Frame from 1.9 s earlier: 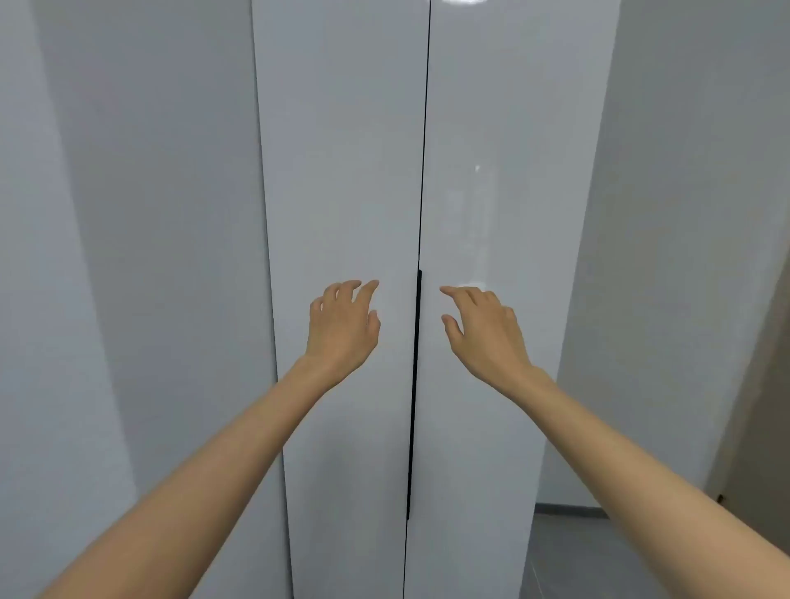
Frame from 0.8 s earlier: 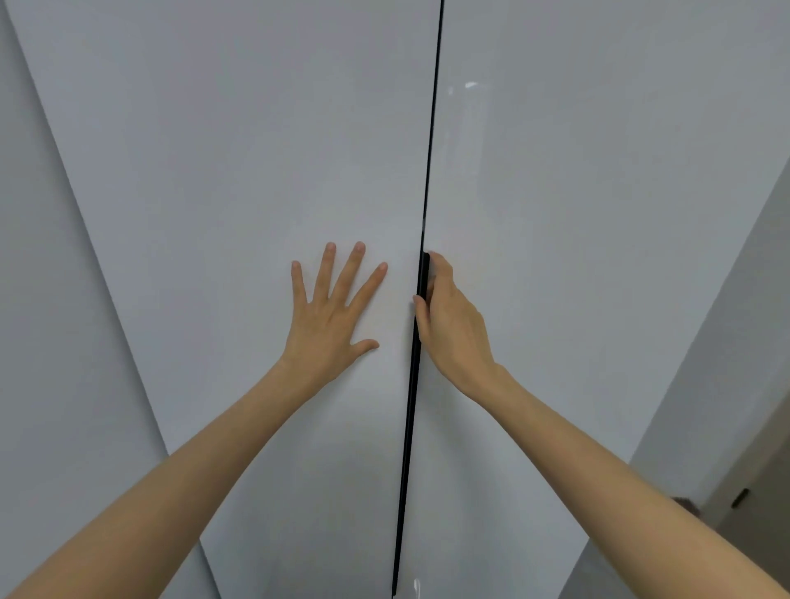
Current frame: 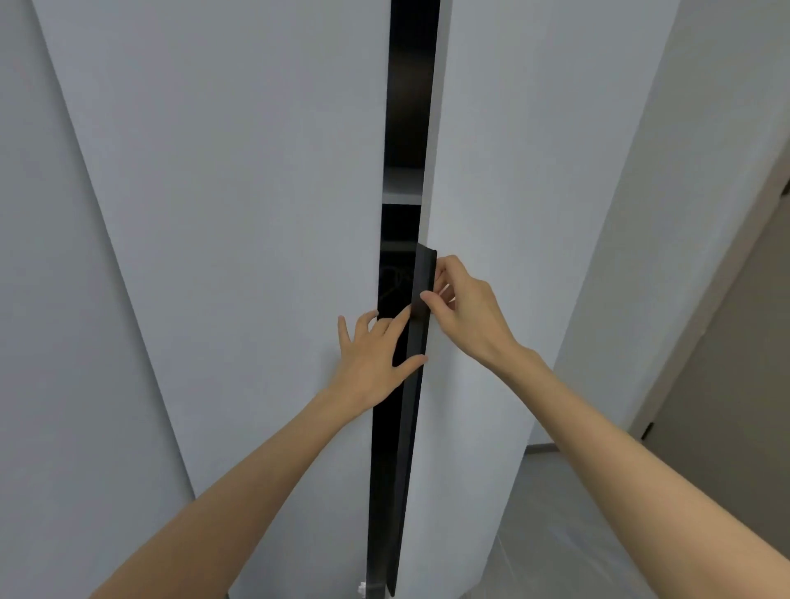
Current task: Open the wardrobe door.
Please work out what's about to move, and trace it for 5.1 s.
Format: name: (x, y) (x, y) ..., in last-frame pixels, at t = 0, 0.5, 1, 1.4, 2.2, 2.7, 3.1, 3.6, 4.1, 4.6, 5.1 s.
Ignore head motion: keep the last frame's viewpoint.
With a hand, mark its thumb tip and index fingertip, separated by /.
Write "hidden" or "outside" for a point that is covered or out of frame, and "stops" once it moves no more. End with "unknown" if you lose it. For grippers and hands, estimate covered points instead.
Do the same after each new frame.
white wardrobe door with black handle: (518, 266) (536, 298) (619, 308) (623, 303) (624, 310) (624, 310) (624, 310) (624, 310) (624, 310) hidden hidden
plain white wardrobe door: (253, 266) (253, 266) (253, 266) (253, 266) (253, 266) (253, 266) (265, 246) (277, 255) (272, 304) (208, 326) (38, 322)
left hand: (424, 349)/(407, 297) (544, 445)/(524, 379) (776, 499)/(752, 467) outside (504, 411)/(471, 366) (379, 342)/(324, 285) (374, 324)/(323, 272) (394, 339)/(324, 286) (374, 380)/(322, 328) (296, 465)/(231, 403) outside
right hand: (425, 290)/(429, 277) (574, 349)/(575, 339) outside outside (643, 383)/(630, 369) (408, 289)/(414, 256) (369, 251)/(375, 236) (367, 267)/(376, 253) (353, 305)/(350, 285) (238, 363)/(256, 346) outside

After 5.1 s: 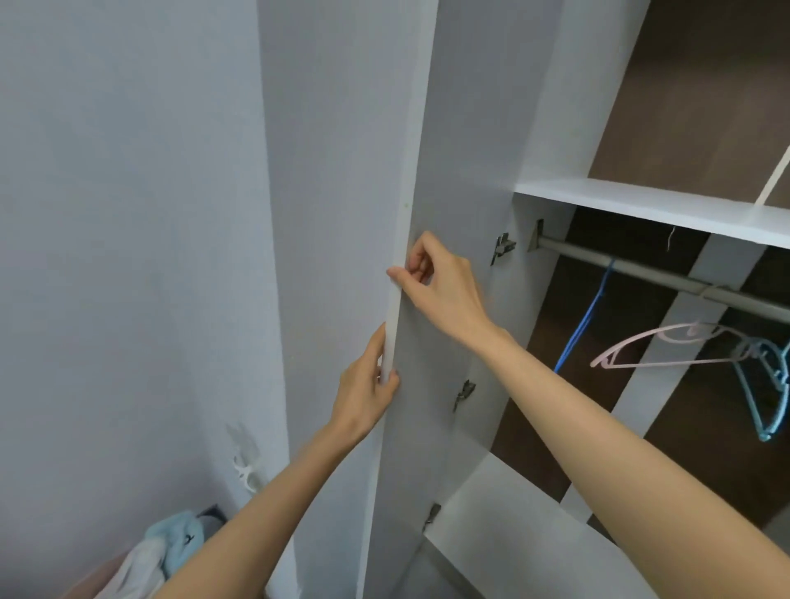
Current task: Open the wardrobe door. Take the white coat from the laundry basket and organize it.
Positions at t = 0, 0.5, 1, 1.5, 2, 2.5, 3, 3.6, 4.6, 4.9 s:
plain white wardrobe door: (451, 247) (435, 242) (439, 260) stops
white coat with red sleeve stripes: (136, 572) (136, 572) (136, 572) (136, 572) (136, 572) (136, 572) (136, 572) outside outside outside
left hand: (396, 371)/(405, 321) (368, 351)/(362, 306) (331, 376)/(327, 331) (187, 574)/(189, 499) outside outside outside outside (42, 596)/outside (35, 568)/(28, 578)
right hand: (392, 269)/(416, 272) (374, 268)/(379, 257) (380, 312)/(370, 292) (329, 490)/(312, 469) outside outside outside/(52, 586) outside outside (39, 570)/(28, 566)

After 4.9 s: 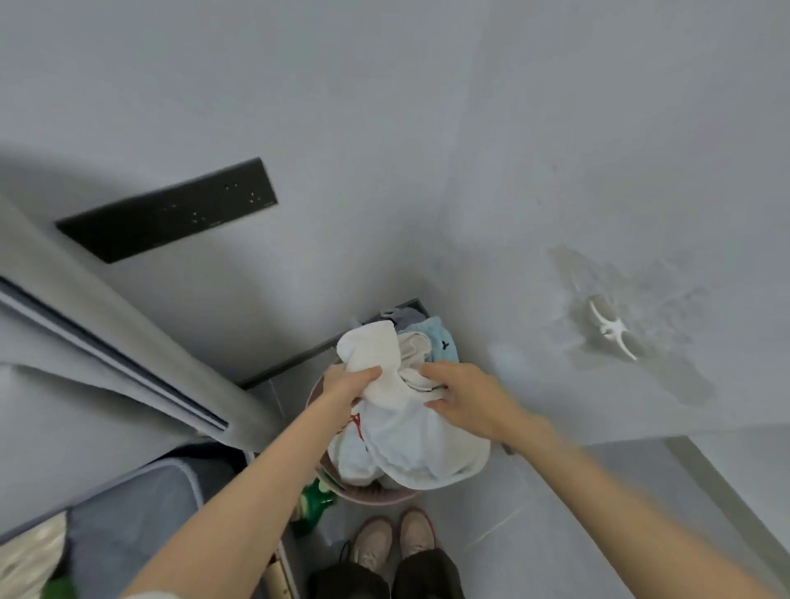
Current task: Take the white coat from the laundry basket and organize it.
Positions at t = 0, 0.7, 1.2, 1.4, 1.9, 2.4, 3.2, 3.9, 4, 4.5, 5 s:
white coat with red sleeve stripes: (405, 414) (549, 424) outside outside hidden hidden hidden hidden hidden hidden outside
left hand: (384, 370)/(365, 369) outside unknown
right hand: (426, 397)/(419, 393) outside unknown

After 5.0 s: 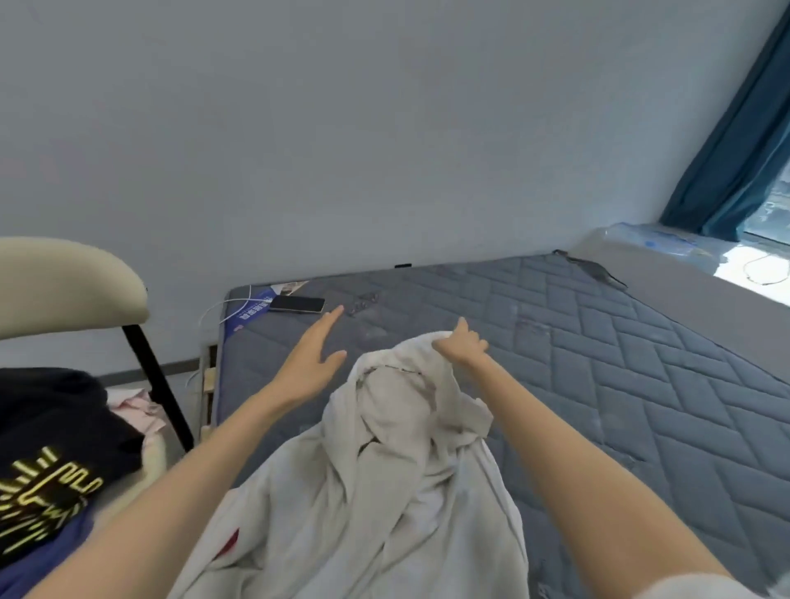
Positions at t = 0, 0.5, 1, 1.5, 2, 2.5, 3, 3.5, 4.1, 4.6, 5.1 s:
white coat with red sleeve stripes: (389, 488) (371, 531) (371, 522) (354, 482) (369, 490) (372, 514) (356, 542) (368, 554) (373, 546) (358, 546) (367, 549)
left hand: (345, 350)/(344, 306) (271, 511)/(245, 470) (253, 505)/(238, 521) (217, 393)/(224, 374) (204, 509)/(165, 522) (174, 532)/(178, 525) (127, 510)/(109, 524) outside outside outside outside
right hand: (441, 344)/(462, 327) (354, 433)/(364, 420) (331, 450)/(334, 438) (326, 386)/(347, 378) (288, 451)/(304, 435) outside/(245, 561) outside (287, 574)/(289, 590) (223, 596)/(253, 597) (216, 576)/(218, 588) (277, 508)/(262, 516)

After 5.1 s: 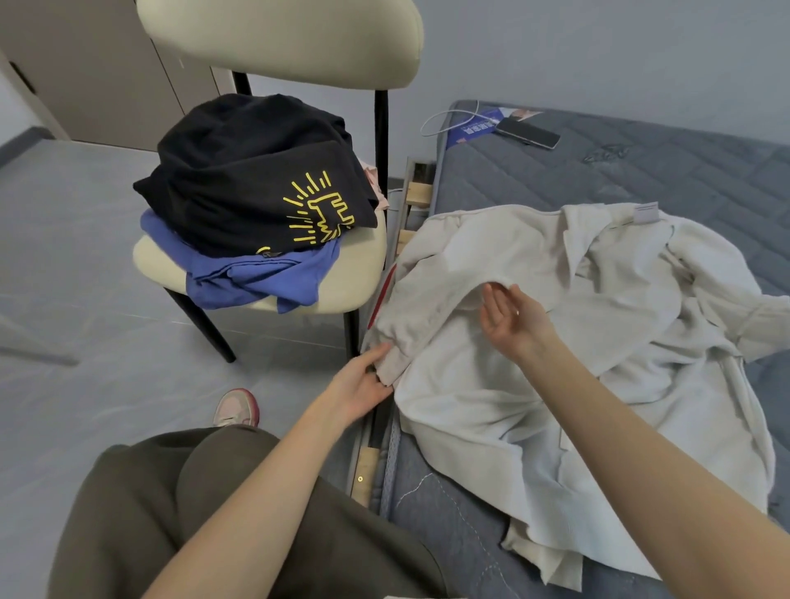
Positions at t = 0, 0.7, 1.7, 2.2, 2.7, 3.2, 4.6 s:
white coat with red sleeve stripes: (580, 364) (559, 374) (546, 362) (591, 394) (625, 435) (596, 411) (539, 361)
left hand: (394, 346)/(399, 345) (330, 386)/(341, 368) (664, 485)/(664, 440) (661, 542)/(665, 513) outside (521, 402)/(528, 410) (429, 359)/(422, 374)
right hand: (506, 286)/(495, 283) (463, 319)/(464, 324) (746, 467)/outside outside outside (615, 415)/(593, 360) (612, 241)/(623, 223)

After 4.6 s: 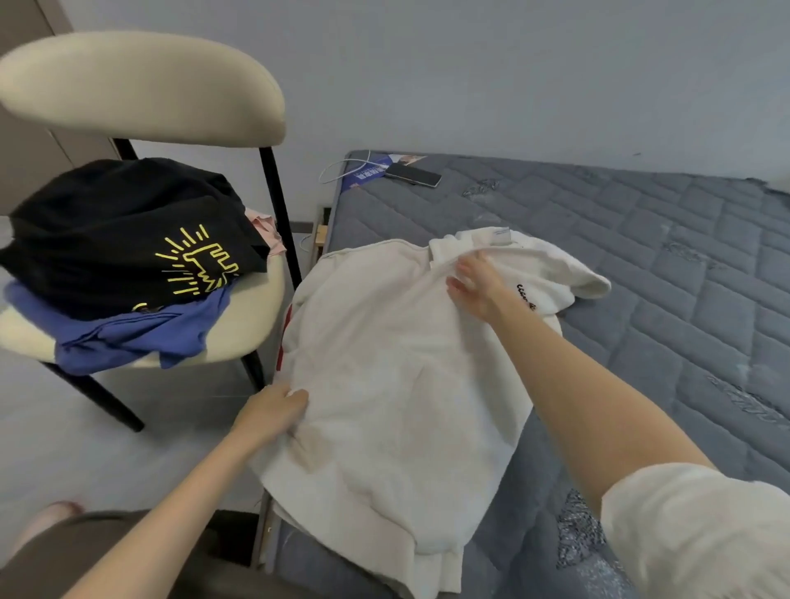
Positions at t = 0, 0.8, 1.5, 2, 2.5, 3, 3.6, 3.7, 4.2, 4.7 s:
white coat with red sleeve stripes: (401, 377) (408, 392) (402, 393) (411, 383) (418, 396) (437, 346) (430, 337) (431, 339) (431, 359) (431, 359)
left hand: (303, 392)/(293, 409) (476, 508)/(460, 451) (471, 472)/(461, 460) (524, 499)/(531, 478) (464, 378)/(468, 342) (433, 300)/(425, 280) (432, 248)/(427, 253) (420, 241)/(417, 242) (411, 243)/(411, 232) (216, 214)/(219, 193)
right hand: (454, 263)/(466, 247) (504, 483)/(502, 492) (637, 457)/(625, 462) (784, 586)/outside (592, 392)/(582, 371) (516, 297)/(504, 262) (517, 310)/(511, 308) (521, 317)/(518, 317) (485, 284)/(479, 284) (298, 231)/(288, 230)

